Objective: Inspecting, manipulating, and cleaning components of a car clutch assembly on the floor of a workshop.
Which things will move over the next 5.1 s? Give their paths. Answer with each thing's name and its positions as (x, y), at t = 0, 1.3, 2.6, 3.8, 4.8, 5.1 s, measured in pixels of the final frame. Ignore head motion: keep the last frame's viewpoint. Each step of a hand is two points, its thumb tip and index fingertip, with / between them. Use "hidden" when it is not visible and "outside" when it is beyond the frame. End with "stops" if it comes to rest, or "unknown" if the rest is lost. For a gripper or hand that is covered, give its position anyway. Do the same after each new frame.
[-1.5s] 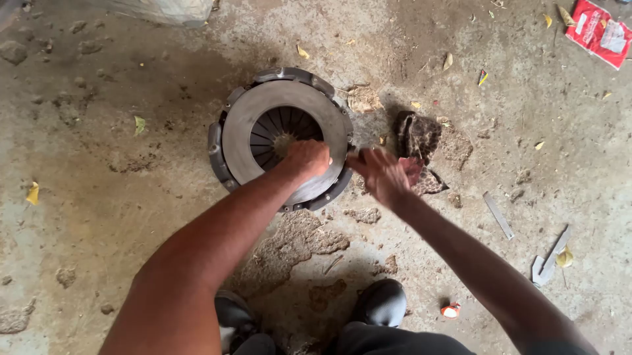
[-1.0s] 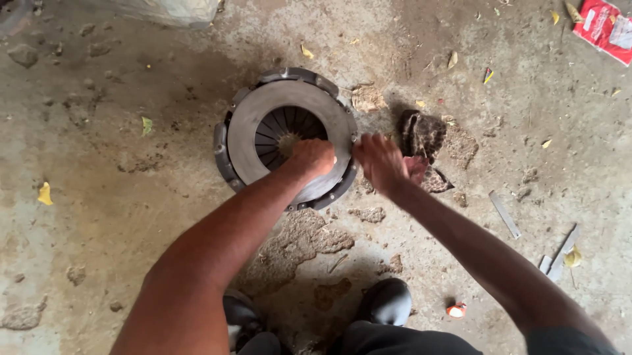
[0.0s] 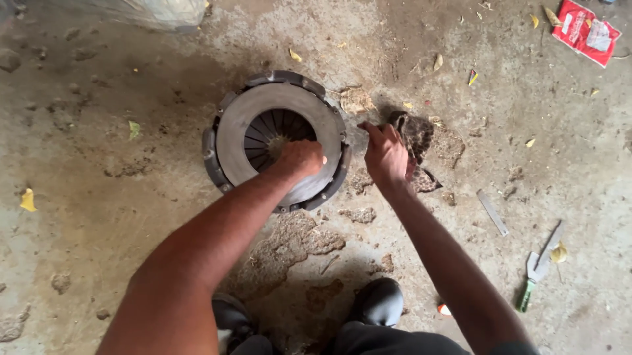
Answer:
folded reddish sandpaper piece: (364, 126) (349, 155) (346, 154) (348, 167) (350, 149) (348, 153)
right hand: (371, 134)/(363, 125) (362, 170)/(349, 148) (356, 170)/(343, 155) (363, 184)/(346, 164) (350, 144)/(354, 150) (347, 149)/(353, 156)

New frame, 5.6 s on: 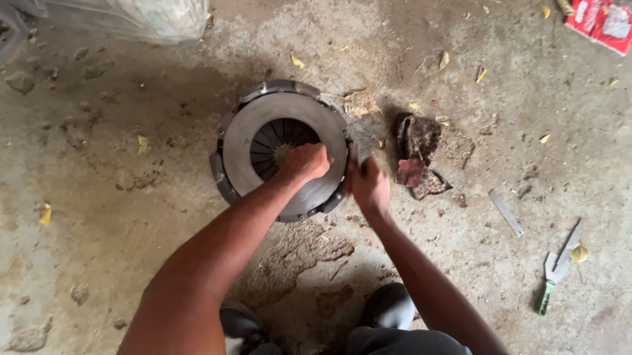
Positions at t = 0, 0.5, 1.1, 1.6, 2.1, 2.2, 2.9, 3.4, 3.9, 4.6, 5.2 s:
folded reddish sandpaper piece: (353, 176) (353, 171) (355, 157) (359, 151) (356, 136) (356, 142) (352, 137) (372, 121) (349, 151) (348, 187) (352, 176)
left hand: (334, 160)/(320, 159) (333, 159)/(317, 157) (336, 157)/(320, 160) (335, 155)/(317, 156) (334, 155)/(316, 163) (335, 155)/(317, 162) (334, 155)/(316, 167) (330, 154)/(314, 159) (333, 154)/(318, 163) (332, 171)/(317, 167) (326, 174)/(322, 172)
right hand: (354, 162)/(357, 172) (354, 163)/(358, 169) (356, 147)/(361, 153) (361, 142)/(366, 145) (357, 125)/(361, 129) (360, 128)/(362, 134) (351, 124)/(356, 129) (371, 109)/(379, 109) (351, 136)/(355, 144) (354, 174)/(355, 181) (353, 166)/(357, 170)

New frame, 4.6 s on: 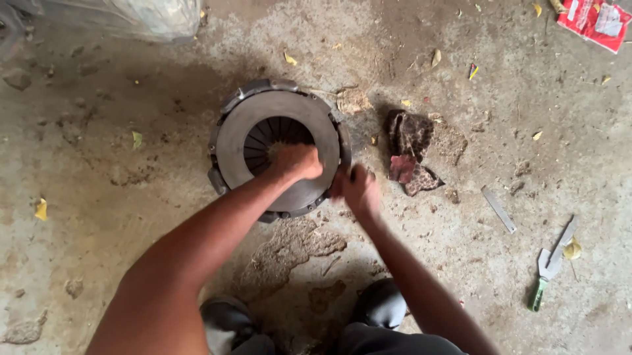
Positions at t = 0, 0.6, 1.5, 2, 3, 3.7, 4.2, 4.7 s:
round metal clutch pressure plate: (278, 150) (281, 155) (281, 159) stops
folded reddish sandpaper piece: (339, 182) (343, 171) (352, 171) (344, 180) (363, 175) (348, 169) (347, 172) (345, 177)
left hand: (323, 167)/(309, 163) (317, 169)/(314, 168) (327, 173)/(317, 168) stops
right hand: (345, 169)/(346, 176) (343, 161)/(348, 165) (355, 158)/(355, 166) (343, 169)/(345, 169) (359, 169)/(363, 174) (348, 169)/(349, 170) (346, 174)/(349, 173) (344, 173)/(347, 174)

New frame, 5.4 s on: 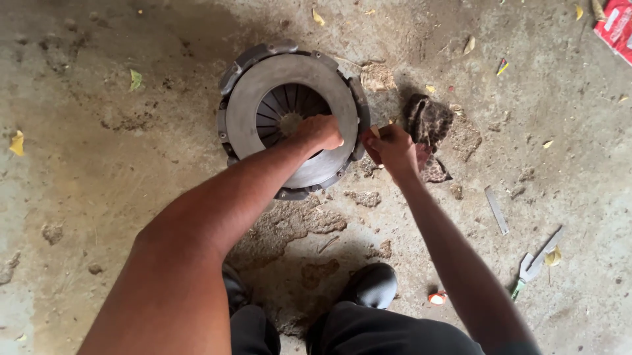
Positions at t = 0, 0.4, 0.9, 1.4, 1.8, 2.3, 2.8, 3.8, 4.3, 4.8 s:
folded reddish sandpaper piece: (371, 144) (363, 142) (372, 153) (370, 144) (368, 139) (365, 154) (374, 133) (374, 157) (370, 141) (366, 137)
right hand: (369, 142)/(374, 135) (363, 139)/(368, 139) (375, 145)/(386, 139) (383, 148)/(375, 129) (375, 151)/(367, 138) (377, 166)/(369, 143) (382, 143)/(370, 128) (383, 173)/(371, 156) (379, 152)/(371, 139) (375, 148)/(355, 146)

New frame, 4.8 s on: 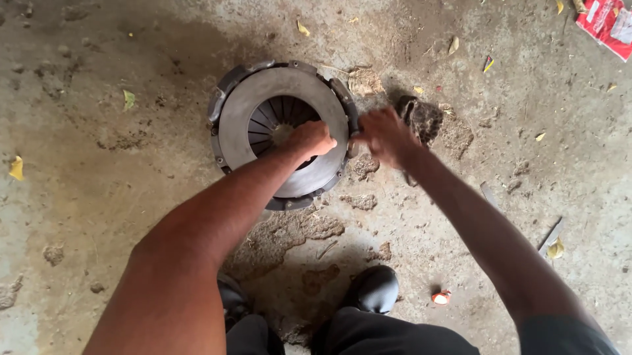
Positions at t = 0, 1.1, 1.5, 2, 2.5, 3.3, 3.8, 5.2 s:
folded reddish sandpaper piece: (357, 138) (351, 144) (352, 131) (344, 177) (341, 173) (328, 187) (348, 161) (353, 148)
left hand: (335, 143)/(322, 139) (335, 146)/(323, 142) (337, 146)/(323, 144) (340, 134)/(326, 132) (327, 126)/(307, 137) (332, 153)/(319, 147) stops
right hand: (366, 149)/(346, 147) (350, 155)/(342, 160) (349, 140)/(341, 142) (348, 172)/(335, 177) (341, 174)/(333, 172) (328, 188)/(320, 190) (350, 165)/(340, 169) (364, 146)/(354, 142)

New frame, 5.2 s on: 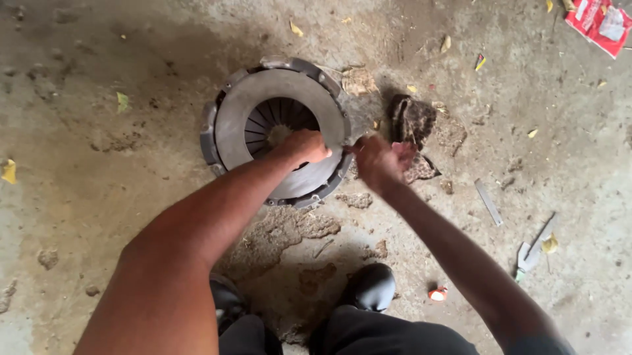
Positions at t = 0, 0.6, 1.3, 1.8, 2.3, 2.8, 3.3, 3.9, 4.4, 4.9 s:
folded reddish sandpaper piece: (350, 149) (343, 147) (347, 156) (349, 141) (344, 157) (312, 198) (330, 183) (310, 217) (331, 185) (334, 178)
left hand: (330, 153)/(316, 149) (329, 150)/(313, 147) (331, 152)/(318, 147) (331, 148)/(317, 144) (332, 143)/(319, 141) (329, 141)/(315, 140) (332, 138)/(320, 142) (330, 139)/(318, 140) (323, 120)/(311, 132) (331, 147)/(312, 148)
right hand: (360, 146)/(350, 143) (349, 156)/(341, 146) (354, 162)/(348, 155) (355, 155)/(348, 142) (348, 166)/(339, 161) (326, 186)/(311, 193) (335, 182)/(318, 188) (308, 220)/(299, 220) (335, 189)/(334, 189) (334, 185)/(332, 173)

